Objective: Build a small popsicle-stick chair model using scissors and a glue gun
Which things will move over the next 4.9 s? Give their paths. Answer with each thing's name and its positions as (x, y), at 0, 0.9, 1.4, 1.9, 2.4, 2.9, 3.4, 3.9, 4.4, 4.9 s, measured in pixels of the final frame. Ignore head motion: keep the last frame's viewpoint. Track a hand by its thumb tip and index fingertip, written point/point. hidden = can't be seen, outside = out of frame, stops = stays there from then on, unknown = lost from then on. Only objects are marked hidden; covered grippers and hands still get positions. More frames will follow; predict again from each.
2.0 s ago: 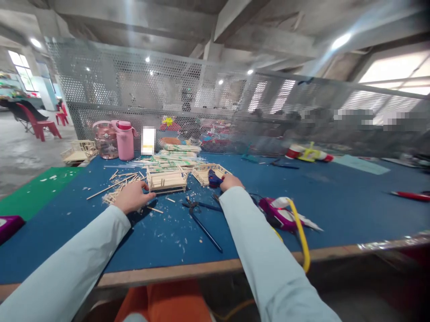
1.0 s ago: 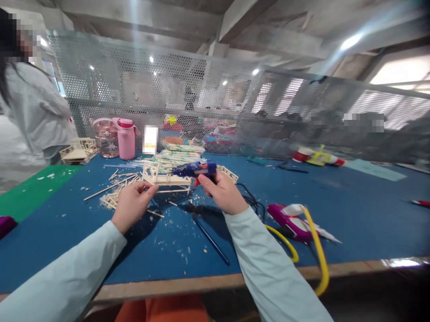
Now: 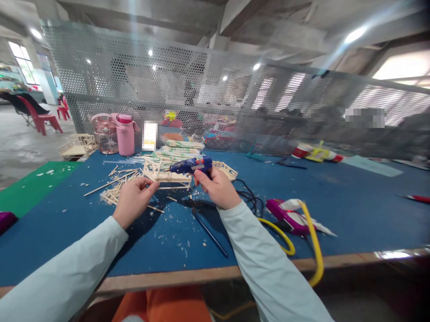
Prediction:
blue hot glue gun: (195, 166) (195, 164) (193, 164) (191, 164) (203, 160) (209, 168) (212, 172) stops
thin wooden stick: (171, 188) (172, 178) (173, 178) (172, 178) (172, 177) (164, 186) (151, 172) (153, 172) (160, 171) (163, 173)
left hand: (159, 182)/(155, 190) (159, 180)/(156, 189) (159, 180)/(156, 189) (160, 180)/(156, 189) (159, 180)/(155, 190) (153, 186)/(150, 193) (134, 166)/(138, 170) (152, 172)/(155, 176) (151, 166)/(154, 172) (152, 172)/(156, 171)
right hand: (194, 169)/(197, 181) (190, 171)/(190, 164) (188, 171)/(189, 164) (187, 171)/(189, 166) (198, 164)/(197, 158) (214, 174)/(212, 166) (170, 174)/(167, 178) (147, 180)/(147, 179) (159, 177)/(157, 176) (159, 178)/(157, 176)

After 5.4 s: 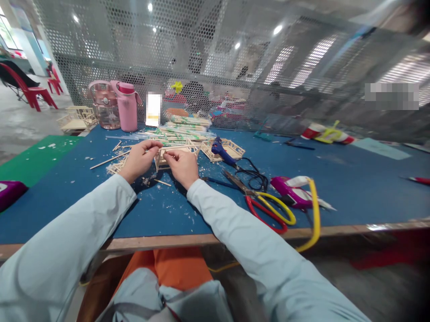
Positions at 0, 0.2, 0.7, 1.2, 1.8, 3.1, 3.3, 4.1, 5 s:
left hand: (157, 148)/(163, 147) (159, 151)/(163, 149) (162, 151)/(164, 150) (147, 150)/(156, 142) (135, 140)/(135, 142) (109, 139)/(111, 139) (113, 140)/(113, 146) (111, 142)/(114, 149) (131, 148)/(135, 147)
right hand: (164, 154)/(161, 154) (164, 154)/(161, 154) (164, 153)/(161, 153) (163, 154)/(161, 154) (210, 133)/(207, 132) (176, 177)/(178, 180) (175, 177)/(179, 179) (167, 176)/(169, 178) (165, 179)/(165, 182)

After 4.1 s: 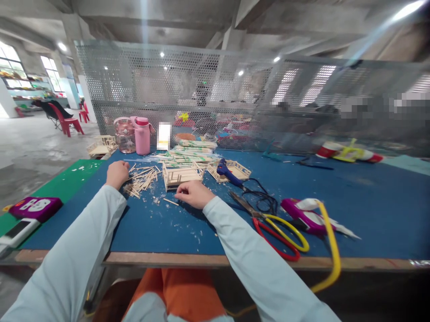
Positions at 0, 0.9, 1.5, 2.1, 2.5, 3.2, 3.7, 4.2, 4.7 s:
left hand: (128, 165)/(129, 171) (144, 169)/(147, 168) (142, 179)/(140, 178) (138, 173)/(136, 177) (131, 166)/(129, 169) (132, 170)/(132, 175) (138, 162)/(138, 160) (174, 174)/(166, 179) (176, 176)/(169, 179)
right hand: (175, 196)/(177, 198) (173, 199)/(173, 202) (195, 174)/(188, 168) (210, 175)/(203, 171) (207, 177)/(202, 173) (205, 175)/(201, 171) (209, 166)/(206, 157) (171, 180)/(175, 176) (181, 177)/(175, 180)

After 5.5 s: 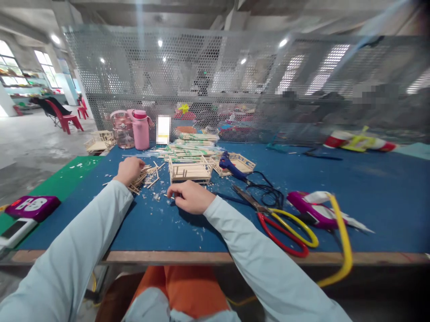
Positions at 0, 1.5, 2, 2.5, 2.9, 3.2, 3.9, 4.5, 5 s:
short wooden stick: hidden (180, 189) (177, 193) (178, 195) (178, 197) (179, 198) (169, 204) stops
short wooden stick: hidden hidden hidden hidden hidden hidden (171, 184) (176, 181) (189, 176)
left hand: (142, 167)/(144, 167) (151, 174)/(154, 168) (125, 170)/(122, 171) (135, 183)/(133, 182) (150, 175)/(145, 177) (148, 174)/(148, 176) (166, 192)/(162, 190) (171, 188)/(170, 191) (142, 164)/(139, 171)
right hand: (176, 199)/(169, 201) (176, 178)/(180, 184) (172, 184)/(178, 191) (173, 187)/(178, 193) (173, 188)/(177, 194) (173, 189)/(177, 194) (173, 176)/(181, 189) (169, 184)/(172, 185) (186, 162)/(183, 172)

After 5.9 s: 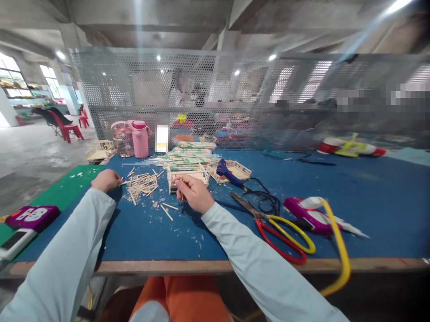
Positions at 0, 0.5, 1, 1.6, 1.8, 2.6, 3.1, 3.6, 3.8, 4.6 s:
short wooden stick: (179, 181) (180, 181) (179, 183) (175, 193) (175, 210) (169, 213) stops
short wooden stick: hidden hidden hidden hidden hidden (159, 178) (173, 198) (174, 203) stops
left hand: (122, 182)/(120, 183) (118, 190)/(117, 192) (119, 183)/(119, 184) (117, 180)/(117, 181) (122, 181)/(125, 178) (163, 182)/(163, 181) (143, 173)/(141, 177) (150, 182)/(154, 182) (147, 179)/(150, 182) (178, 182)/(181, 174)
right hand: (173, 181)/(172, 185) (174, 181)/(172, 185) (173, 182)/(171, 186) (169, 197)/(166, 193) (168, 200)/(168, 194) (176, 181)/(170, 180) (173, 188)/(174, 194) (173, 192)/(176, 197) (174, 187)/(178, 196) (181, 185)/(175, 182)

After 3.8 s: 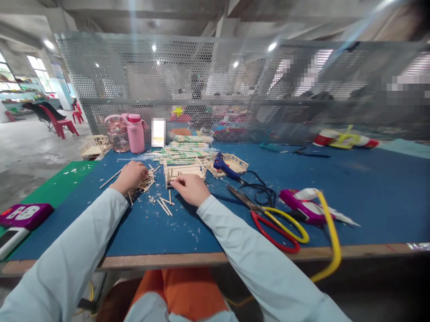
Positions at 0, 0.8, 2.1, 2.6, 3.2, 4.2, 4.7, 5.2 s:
dark-handled cutting pliers: (224, 199) (224, 199) (224, 199) (224, 199) (224, 199) (211, 167) (220, 181) (204, 191)
thin wooden stick: hidden (175, 172) (171, 168) (170, 167) (179, 182) (195, 200) (182, 182) (186, 184)
left hand: (144, 174)/(147, 177) (175, 177)/(178, 169) (165, 174)/(166, 170) (163, 167)/(163, 168) (183, 182)/(182, 189) (200, 199)/(194, 210) (190, 181)/(188, 191) (192, 185)/(187, 196)
right hand: (171, 182)/(175, 190) (178, 180)/(172, 177) (176, 166)/(173, 168) (177, 165)/(174, 169) (226, 179)/(223, 180) (228, 186)/(224, 204) (216, 206)/(204, 167) (214, 211)/(196, 184)

